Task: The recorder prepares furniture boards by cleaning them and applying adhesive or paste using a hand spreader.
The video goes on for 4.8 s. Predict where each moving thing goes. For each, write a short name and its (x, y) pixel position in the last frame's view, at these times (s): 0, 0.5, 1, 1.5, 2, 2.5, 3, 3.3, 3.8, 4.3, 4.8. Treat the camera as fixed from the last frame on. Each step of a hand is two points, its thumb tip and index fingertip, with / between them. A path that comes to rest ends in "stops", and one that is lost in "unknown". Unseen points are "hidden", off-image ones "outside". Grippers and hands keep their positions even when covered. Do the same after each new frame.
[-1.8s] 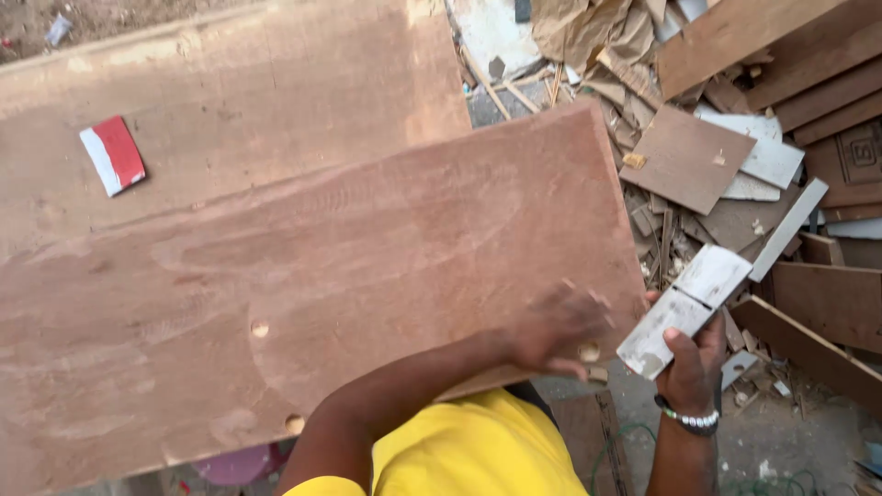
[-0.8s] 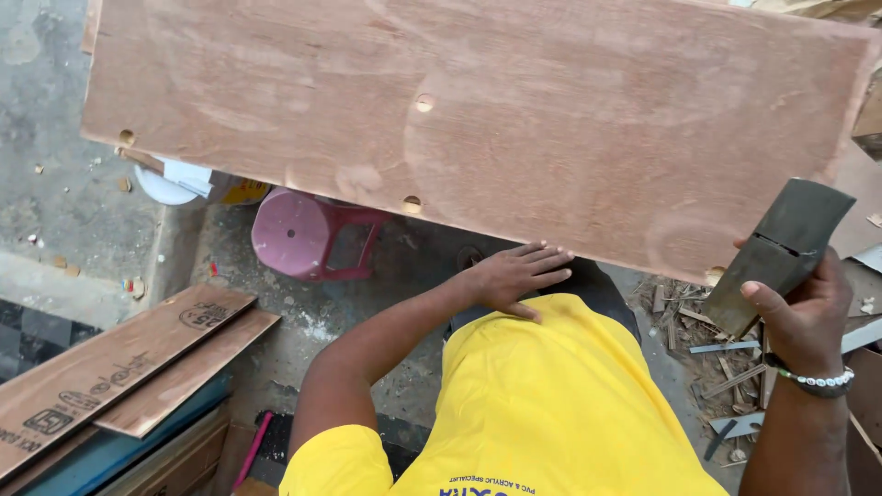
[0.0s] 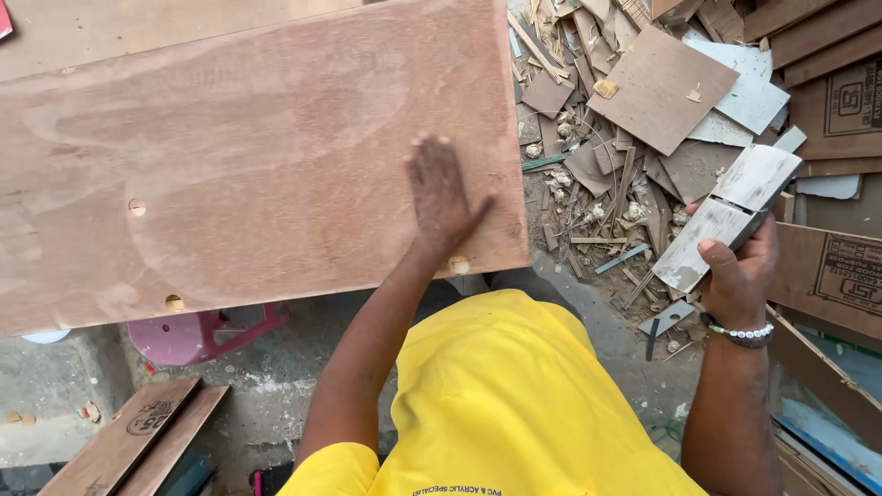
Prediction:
metal hand plane with red knob: (726, 216) (708, 193) (681, 243) (646, 304) (596, 290) (537, 270) (534, 248) (566, 237) (606, 134) outside outside
left hand: (502, 199)/(463, 146) (536, 257)/(516, 196) (530, 261)/(529, 254) (543, 251)/(536, 249) (516, 259)/(524, 257) (488, 263)/(509, 196) (490, 250)/(510, 196) (514, 264)/(532, 217) (535, 250)/(529, 250) (318, 305)/(315, 303) (234, 425)/(253, 410)
right hand: (703, 238)/(726, 198) (694, 216)/(709, 182) (665, 263)/(680, 229) (641, 314)/(647, 286) (616, 293)/(591, 284) (546, 270)/(544, 288) (542, 246)/(542, 268) (585, 229)/(572, 236) (638, 123)/(594, 130) outside outside

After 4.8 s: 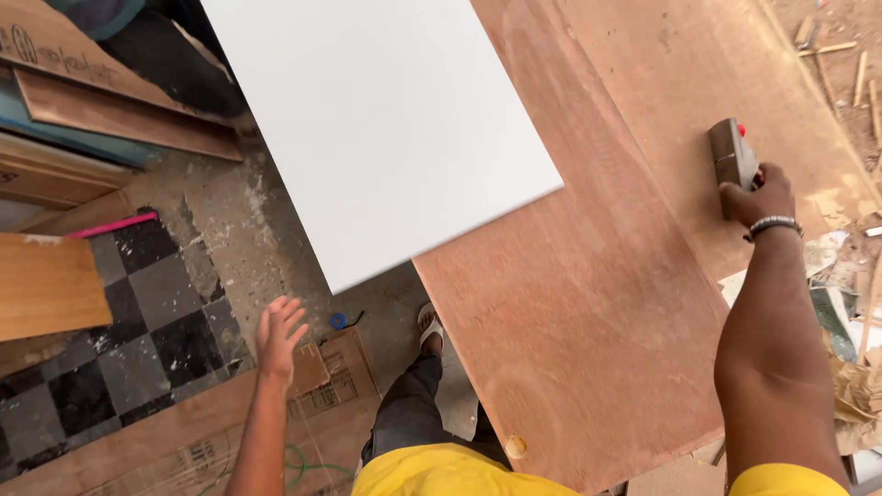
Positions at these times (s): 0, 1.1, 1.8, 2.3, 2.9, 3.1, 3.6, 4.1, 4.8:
metal hand plane with red knob: (735, 163) (762, 218) stops
white laminate sheet: (379, 117) (540, 273) (552, 314) (551, 307) (560, 301) (565, 309) (583, 355) (581, 349) (573, 327)
left hand: (276, 305)/(283, 299) (496, 425)/(481, 418) (508, 466)/(496, 453) (506, 461)/(492, 447) (507, 463)/(495, 451) (506, 462)/(495, 451) (507, 458)/(493, 446) (519, 474)/(508, 469) outside/(510, 492)
right hand: (723, 188)/(755, 169) (721, 342)/(747, 329) (743, 390)/(764, 372) (742, 391)/(762, 374) (745, 385)/(761, 368) (743, 381)/(760, 367) (747, 381)/(763, 369) (752, 383)/(772, 368) (746, 395)/(766, 379)

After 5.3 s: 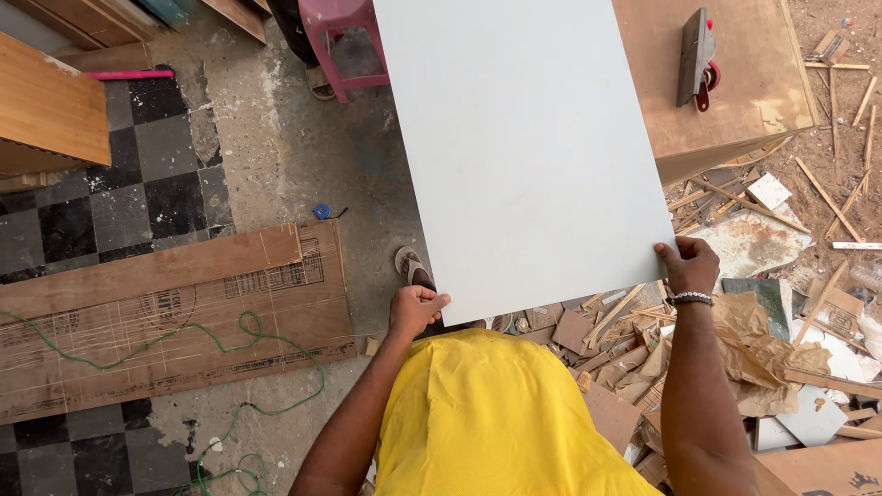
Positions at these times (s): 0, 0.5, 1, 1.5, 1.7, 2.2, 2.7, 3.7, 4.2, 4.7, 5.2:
white laminate sheet: (524, 152) (524, 150) (522, 141) (522, 147) (522, 170) (525, 174) (520, 152) (524, 141) (522, 125) (536, 122) (542, 126)
left hand: (449, 297)/(437, 301) (449, 297)/(436, 301) (449, 294)/(435, 299) (445, 294)/(437, 299) (448, 301)/(439, 312) (456, 314)/(445, 312) (457, 321)/(447, 319) (460, 318)/(446, 314) (443, 304)/(433, 306) (337, 231)/(336, 233) (339, 197)/(339, 205)
right hand: (657, 245)/(675, 242) (660, 245)/(676, 240) (658, 246)/(675, 240) (668, 247)/(679, 247) (666, 264)/(687, 261) (630, 276)/(622, 286) (629, 277)/(622, 289) (628, 274)/(621, 286) (595, 284)/(599, 297) (590, 282)/(592, 295) (598, 291)/(605, 302)

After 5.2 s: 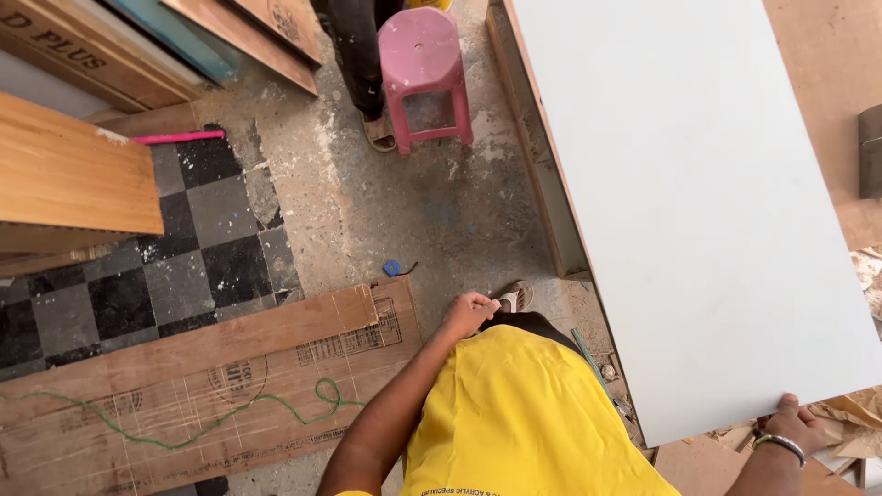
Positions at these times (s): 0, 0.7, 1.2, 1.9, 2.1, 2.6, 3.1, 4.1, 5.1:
white laminate sheet: (689, 207) (650, 186) (640, 167) (646, 182) (639, 183) (654, 191) (635, 141) (541, 57) (515, 16)
left hand: (498, 302)/(490, 305) (575, 195)/(556, 203) (567, 194)/(554, 205) (588, 209)/(560, 214) (588, 212)/(566, 221) (594, 188)/(585, 198) (562, 60)/(560, 55) outside (448, 60)/(449, 68)
right hand: (791, 391)/(796, 400) (757, 389)/(774, 402) (750, 386)/(768, 407) (760, 375)/(783, 399) (764, 377)/(782, 400) (832, 373)/(820, 382) (834, 362)/(827, 364) (654, 260)/(650, 275) (629, 174)/(628, 185)

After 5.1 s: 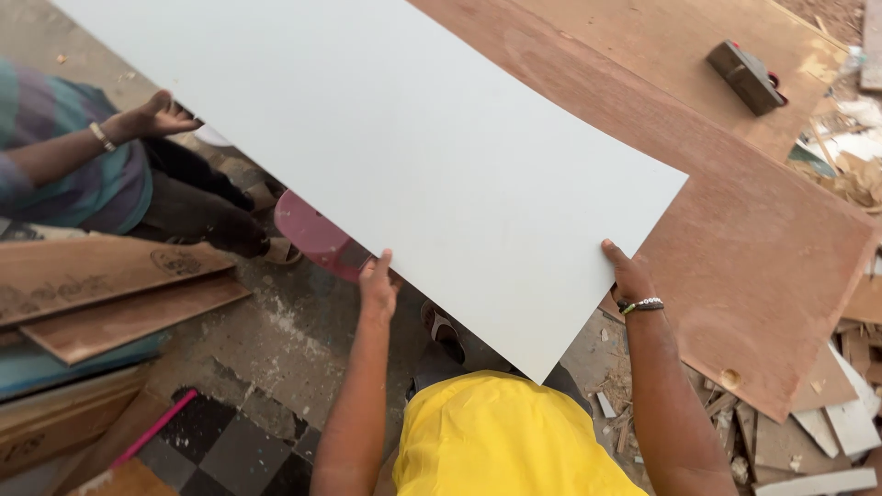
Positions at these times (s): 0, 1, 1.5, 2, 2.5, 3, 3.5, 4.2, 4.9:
white laminate sheet: (386, 138) (285, 221) (177, 323) (191, 307) (191, 307) (191, 307) hidden hidden hidden
red and white spreader card: outside outside outside outside outside outside outside outside (791, 182)
left hand: (387, 251)/(391, 252) (339, 391)/(327, 389) (291, 487)/outside (513, 323)/(492, 310) (458, 114)/(438, 94) (445, 77)/(418, 51) (444, 74)/(418, 49) (446, 75)/(420, 49) (479, 116)/(438, 81)
right hand: (605, 242)/(605, 242) (657, 276)/(642, 273) (640, 264)/(627, 263) (627, 205)/(616, 203) (584, 110)/(582, 110) outside outside outside (788, 200)/(769, 211)

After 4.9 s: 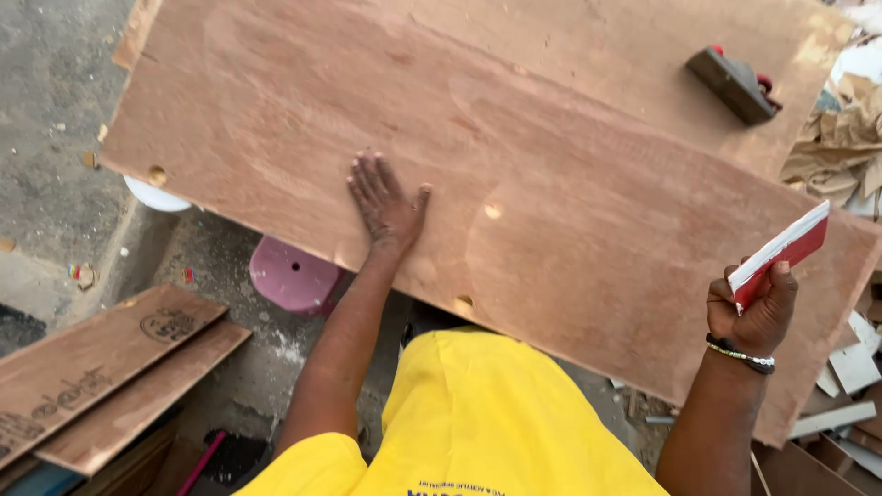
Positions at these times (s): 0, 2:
red and white spreader card: (780, 254) (420, 156)
pink plastic stool: (295, 276) (372, 331)
left hand: (430, 192)/(378, 162) (376, 358)/(383, 369)
right hand: (778, 269)/(758, 278) (424, 164)/(445, 145)

